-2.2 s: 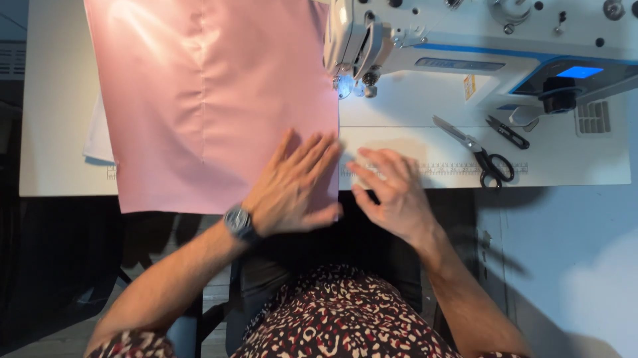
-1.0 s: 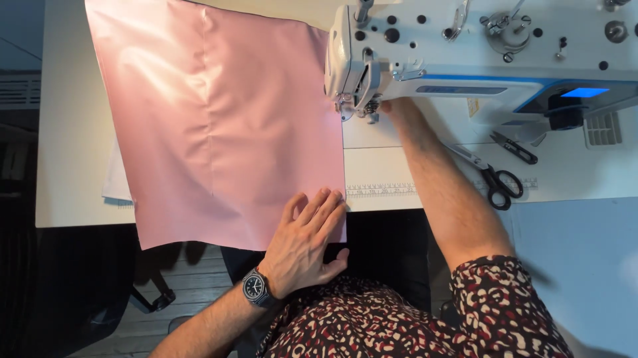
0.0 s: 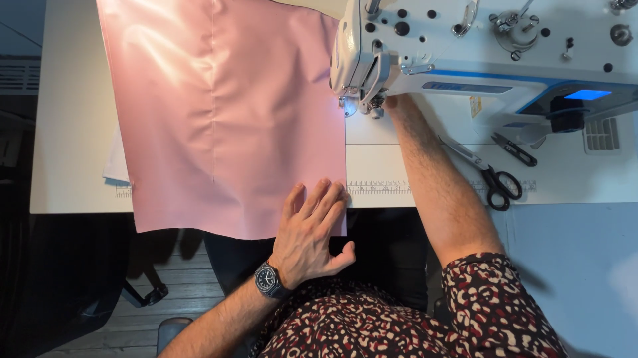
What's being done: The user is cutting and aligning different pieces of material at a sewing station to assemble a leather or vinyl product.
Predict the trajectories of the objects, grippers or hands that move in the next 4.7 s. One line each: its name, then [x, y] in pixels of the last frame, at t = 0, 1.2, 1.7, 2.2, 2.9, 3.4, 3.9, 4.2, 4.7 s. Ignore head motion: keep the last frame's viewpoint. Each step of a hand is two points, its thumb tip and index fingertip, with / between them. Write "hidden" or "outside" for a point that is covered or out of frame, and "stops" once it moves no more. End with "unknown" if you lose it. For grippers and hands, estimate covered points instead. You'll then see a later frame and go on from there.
pink vinyl panel with center seam: [227, 114] [229, 76] [226, 65] [229, 62] [239, 71] [229, 73] [225, 71] [230, 70] [234, 63]
left hand: [350, 245]/[340, 197] [349, 188]/[339, 140] [352, 170]/[337, 122] [340, 147]/[337, 127] [334, 144]/[333, 131] [339, 149]/[335, 130] [354, 173]/[339, 129] stops
right hand: [405, 74]/[381, 43] [396, 15]/[355, 24] [380, 42]/[355, 46] [385, 55]/[371, 56] [354, 149]/[346, 130] [355, 151]/[340, 130] [359, 61]/[360, 58] [357, 67]/[362, 50] [353, 89]/[361, 61]

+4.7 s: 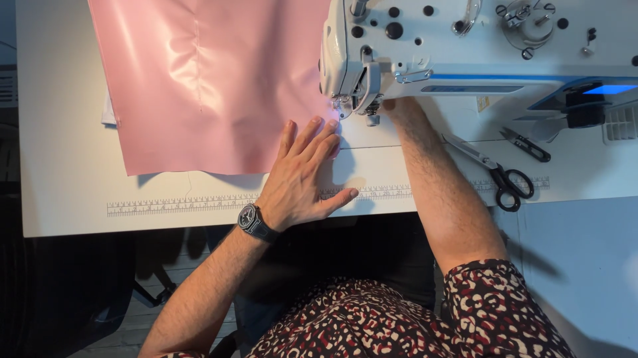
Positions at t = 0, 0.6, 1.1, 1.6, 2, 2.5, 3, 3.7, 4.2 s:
pink vinyl panel with center seam: [214, 72] [212, 68] [208, 72] [210, 75] [206, 74] [213, 78] [217, 87] stops
right hand: [351, 84]/[358, 53] [355, 87]/[354, 54] [354, 92]/[357, 67] [362, 91]/[367, 72] [470, 144]/[480, 134] [546, 183]/[563, 159] [535, 190]/[551, 150] [535, 186]/[522, 161] [536, 181]/[522, 158]

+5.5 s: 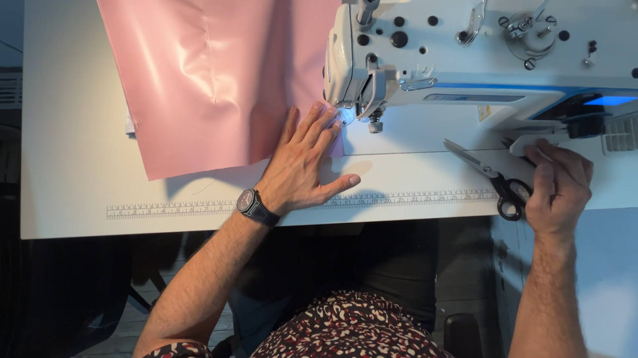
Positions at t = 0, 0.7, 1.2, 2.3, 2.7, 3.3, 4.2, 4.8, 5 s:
pink vinyl panel with center seam: [221, 70] [227, 67] [230, 41] [228, 43] [228, 38] [225, 48] [122, 162] [96, 179] [113, 175]
black-handled scissors: [495, 178] [495, 178] [495, 178] [495, 178] [495, 178] [495, 178] [494, 185] [301, 235] [303, 239]
left hand: [356, 180]/[335, 121] [356, 182]/[336, 124] [355, 181]/[337, 124] [361, 173]/[342, 115] [363, 173]/[346, 118] [361, 185]/[341, 125] [250, 242]/[260, 217] [250, 249]/[260, 225] [256, 249]/[263, 223]
right hand: [544, 167]/[529, 157] [537, 166]/[527, 155] [518, 176]/[543, 150] [537, 162]/[527, 149] outside/[629, 160] outside [495, 221]/[518, 204] [316, 261]/[312, 282] [315, 256]/[308, 278]

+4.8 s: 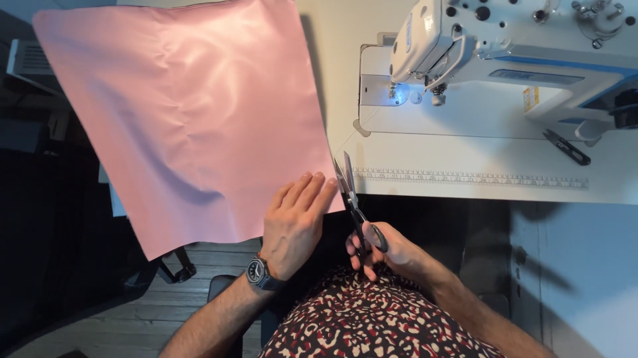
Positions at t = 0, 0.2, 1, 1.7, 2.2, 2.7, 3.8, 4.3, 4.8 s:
pink vinyl panel with center seam: [199, 119] [212, 119] [225, 122] [67, 195] outside outside hidden hidden hidden
black-handled scissors: [353, 204] [354, 208] [353, 200] [328, 184] hidden hidden hidden hidden hidden
left hand: [316, 202]/[329, 179] [320, 204]/[332, 178] [334, 214]/[335, 182] [56, 279]/outside unknown
right hand: [371, 223]/[361, 248] [371, 218]/[358, 245] [361, 212]/[350, 238] [321, 228]/[328, 253] outside unknown

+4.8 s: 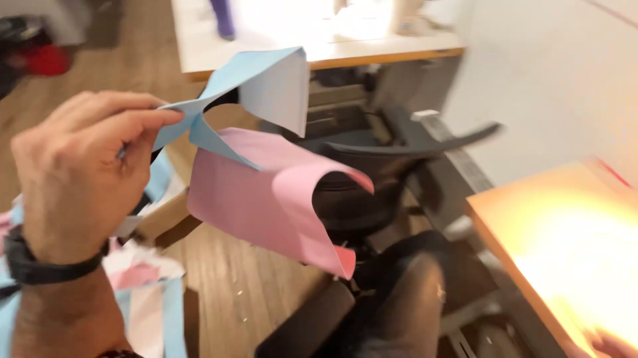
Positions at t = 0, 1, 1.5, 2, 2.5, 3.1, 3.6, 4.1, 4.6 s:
pink, blue, black and white vinyl piece: [264, 159] [460, 241] [510, 262] [480, 265] [523, 281] [484, 277] [478, 277] [484, 259] [482, 259]
right hand: [567, 346]/[603, 336] outside outside outside outside outside outside outside/[631, 317] outside/[633, 313]

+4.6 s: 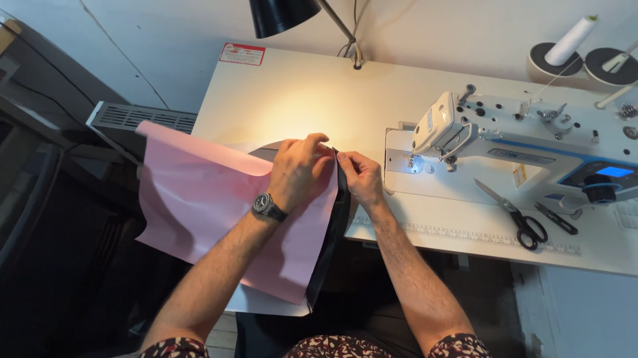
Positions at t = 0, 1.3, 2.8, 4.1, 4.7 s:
pink, blue, black and white vinyl piece: [244, 219] [253, 213] [288, 228] [318, 281] [339, 268]
left hand: [328, 157]/[324, 140] [332, 154]/[330, 149] [326, 141]/[329, 138] [350, 200]/[363, 188] [378, 205]/[384, 198]
right hand: [341, 154]/[335, 155] [349, 184]/[351, 175] [355, 204]/[364, 211] [397, 252]/[394, 252] [398, 236]/[415, 230]

